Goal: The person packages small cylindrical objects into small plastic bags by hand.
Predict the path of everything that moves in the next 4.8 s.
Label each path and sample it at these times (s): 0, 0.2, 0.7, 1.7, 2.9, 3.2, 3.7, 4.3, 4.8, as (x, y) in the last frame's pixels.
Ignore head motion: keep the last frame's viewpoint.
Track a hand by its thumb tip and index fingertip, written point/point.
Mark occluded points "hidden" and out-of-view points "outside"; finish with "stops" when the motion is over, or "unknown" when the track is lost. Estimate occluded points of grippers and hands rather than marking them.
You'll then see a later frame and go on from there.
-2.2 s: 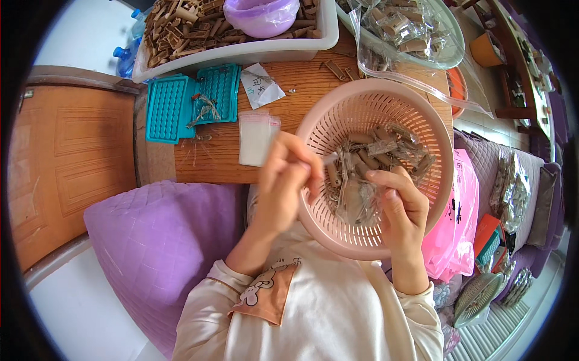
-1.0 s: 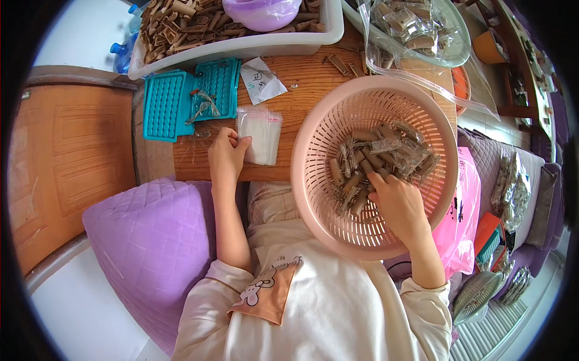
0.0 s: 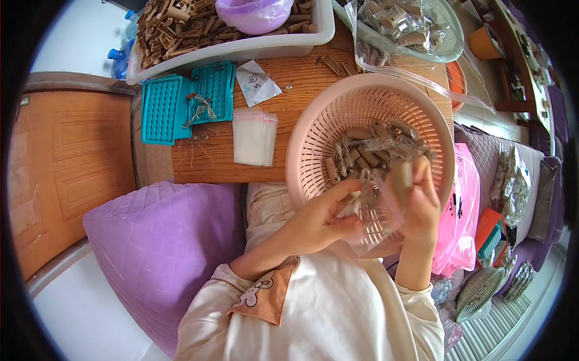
small clear plastic bag: (373, 215) (375, 205) (360, 209) (328, 156) (341, 192) (354, 197) (336, 187) (338, 178) (342, 185)
brown cylindrical piece: (401, 179) (392, 167) (420, 169) (398, 168) (370, 184) (361, 198) (331, 187) (334, 180) (342, 196)
left hand: (365, 221)/(368, 184) (361, 214)/(363, 199) (347, 224)/(350, 205) (306, 165)/(303, 158) (346, 211)/(345, 174) (351, 215)/(349, 179) (350, 196)/(345, 165) (355, 197)/(348, 149) (328, 163)/(322, 160)
right hand: (418, 188)/(418, 175) (391, 180)/(399, 169) (428, 176)/(434, 162) (403, 182)/(406, 157) (374, 190)/(376, 174) (370, 206)/(370, 185) (356, 208)/(366, 186) (347, 196)/(364, 140) (348, 203)/(356, 174)

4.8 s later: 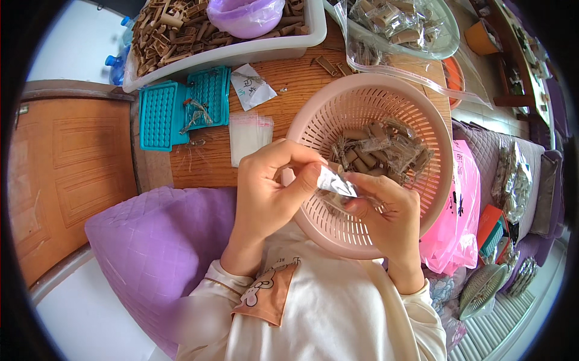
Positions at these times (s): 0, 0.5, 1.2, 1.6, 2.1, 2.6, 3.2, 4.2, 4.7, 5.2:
small clear plastic bag: (337, 188) (340, 194) (351, 199) (343, 202) (355, 223) (368, 234) hidden hidden hidden hidden
brown cylindrical piece: (337, 199) (337, 203) (352, 204) (351, 214) (349, 225) (364, 236) hidden hidden hidden hidden
small clear plastic bag: hidden hidden hidden hidden hidden hidden (247, 141) (322, 213) (350, 179) (350, 168)
brown cylindrical piece: hidden hidden hidden hidden hidden hidden (328, 167) (370, 167) (372, 166) (402, 168)
left hand: (320, 166)/(315, 163) (339, 163)/(325, 149) (330, 192)/(325, 180) (331, 176)/(330, 176) (343, 209)/(336, 204) (338, 212)/(340, 207) (241, 144)/(228, 146) (325, 221)/(328, 189) (335, 190)/(329, 168) (340, 194)/(327, 164)
right hand: (344, 205)/(350, 176) (347, 192)/(343, 169) (363, 202)/(361, 182) (352, 208)/(345, 189) (390, 214)/(361, 198) (411, 200)/(394, 226) (340, 177)/(344, 160) (386, 174)/(361, 158) (384, 177)/(373, 157) (418, 184)/(427, 165)

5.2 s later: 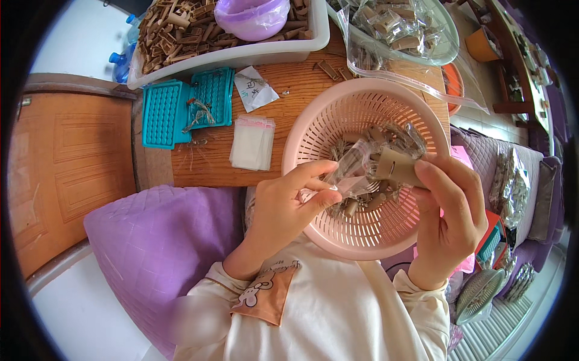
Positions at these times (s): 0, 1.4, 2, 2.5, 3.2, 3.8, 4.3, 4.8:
small clear plastic bag: (349, 170) (358, 188) (355, 166) (355, 166) (346, 158) (388, 172) (354, 173) (357, 180)
brown cylindrical piece: (400, 169) (361, 185) (342, 175) (334, 176) (335, 167) (370, 184) (363, 191) (357, 198)
left hand: (339, 194)/(327, 166) (357, 200)/(356, 167) (351, 182)/(351, 143) (352, 183)/(349, 151) (304, 138)/(331, 141) (310, 150)/(315, 148) (352, 192)/(339, 178) (368, 207)/(354, 198)
right hand: (415, 185)/(424, 166) (358, 211)/(362, 182) (359, 206)/(373, 152) (361, 188)/(378, 159) (376, 164)/(375, 145) (388, 186)/(393, 160) (359, 199)/(374, 172) (346, 217)/(361, 175)

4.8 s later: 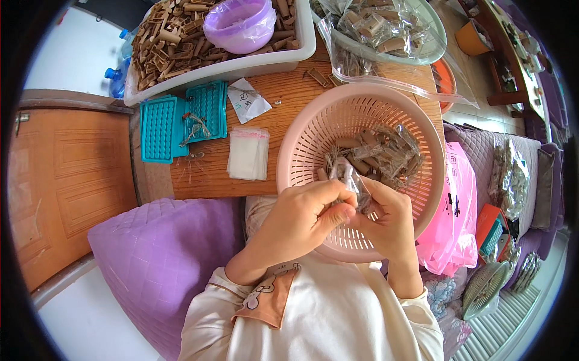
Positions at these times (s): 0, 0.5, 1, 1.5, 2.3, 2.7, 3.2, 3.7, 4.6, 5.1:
small clear plastic bag: (349, 184) (343, 192) (328, 190) (341, 201) (348, 198) (372, 227) (405, 168) hidden hidden hidden
brown cylindrical piece: (349, 202) (343, 208) (343, 210) (343, 212) (348, 205) (366, 230) (405, 170) hidden hidden hidden
small clear plastic bag: hidden hidden hidden hidden hidden hidden (248, 153) (241, 150) (241, 143) (229, 146)
left hand: (360, 210)/(347, 202) (339, 206)/(331, 190) (345, 212)/(332, 193) (260, 144)/(263, 140) (268, 146)/(273, 145) (349, 199)/(340, 196) (234, 146)/(223, 159) (233, 155)/(227, 155) (232, 153)/(227, 151) (226, 153)/(220, 152)
right hand: (341, 221)/(353, 179) (344, 206)/(340, 183) (346, 194)/(338, 168) (354, 201)/(350, 179) (369, 194)/(359, 179) (391, 196)/(375, 201) (419, 164)/(422, 161) (367, 188)/(370, 182) (387, 183)/(381, 172) (378, 184)/(370, 173)

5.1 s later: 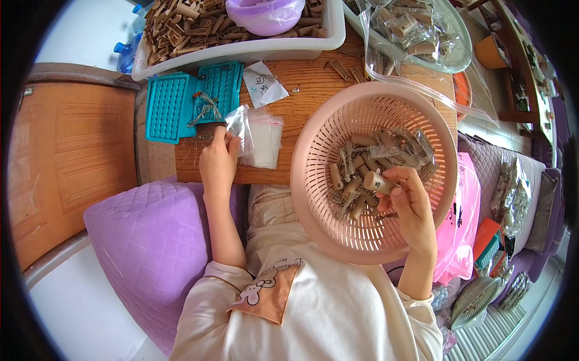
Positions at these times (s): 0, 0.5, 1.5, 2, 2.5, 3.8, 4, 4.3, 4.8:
small clear plastic bag: (240, 130) (258, 137) (326, 185) (350, 212) (354, 183) (354, 201) (354, 201) (349, 198) (350, 198)
brown cylindrical piece: (379, 183) (381, 178) (386, 211) (346, 192) (419, 199) (366, 196) (362, 197) (359, 197) (358, 195)
left hand: (236, 137)/(230, 136) (244, 140)/(240, 127) (324, 188)/(307, 181) (345, 218)/(334, 204) (338, 189)/(335, 183) (363, 222)/(362, 186) (360, 226)/(362, 177) (358, 224)/(358, 173) (362, 210)/(360, 165)
right hand: (392, 188)/(385, 175) (392, 186)/(384, 172) (377, 223)/(379, 189) (353, 210)/(343, 185) (416, 217)/(429, 186) (372, 196)/(373, 182) (370, 194)/(375, 181) (367, 202)/(375, 191) (373, 203)/(380, 189)

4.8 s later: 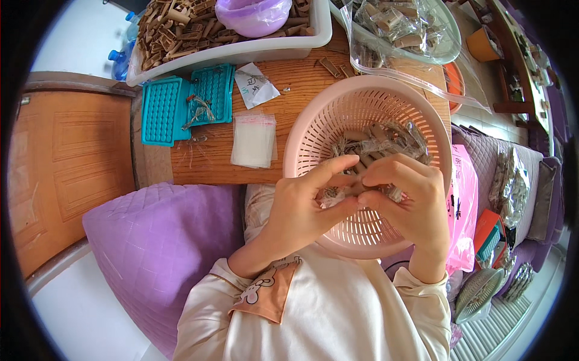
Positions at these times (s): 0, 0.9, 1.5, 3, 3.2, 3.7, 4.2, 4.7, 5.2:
small clear plastic bag: (344, 191) (363, 180) (364, 198) hidden hidden hidden hidden hidden hidden
bunch of bagged cylinders: (400, 141) (400, 141) (400, 141) (400, 141) (400, 141) (396, 137) (460, 108) (407, 1) (406, 10)
large clear zip bag of packets: (398, 40) (398, 40) (398, 40) (398, 40) (398, 40) (398, 40) (409, 18) (402, 14) (407, 22)
left hand: (356, 203)/(352, 157) (358, 157)/(356, 152) (360, 175)/(374, 165) unknown
right hand: (366, 195)/(372, 180) (352, 191)/(356, 173) (370, 185)/(367, 163) (441, 40)/(428, 31) (410, 165)/(419, 114) (400, 152)/(400, 119) (470, 143)/(447, 89) (406, 18)/outside (365, 126)/(361, 97)

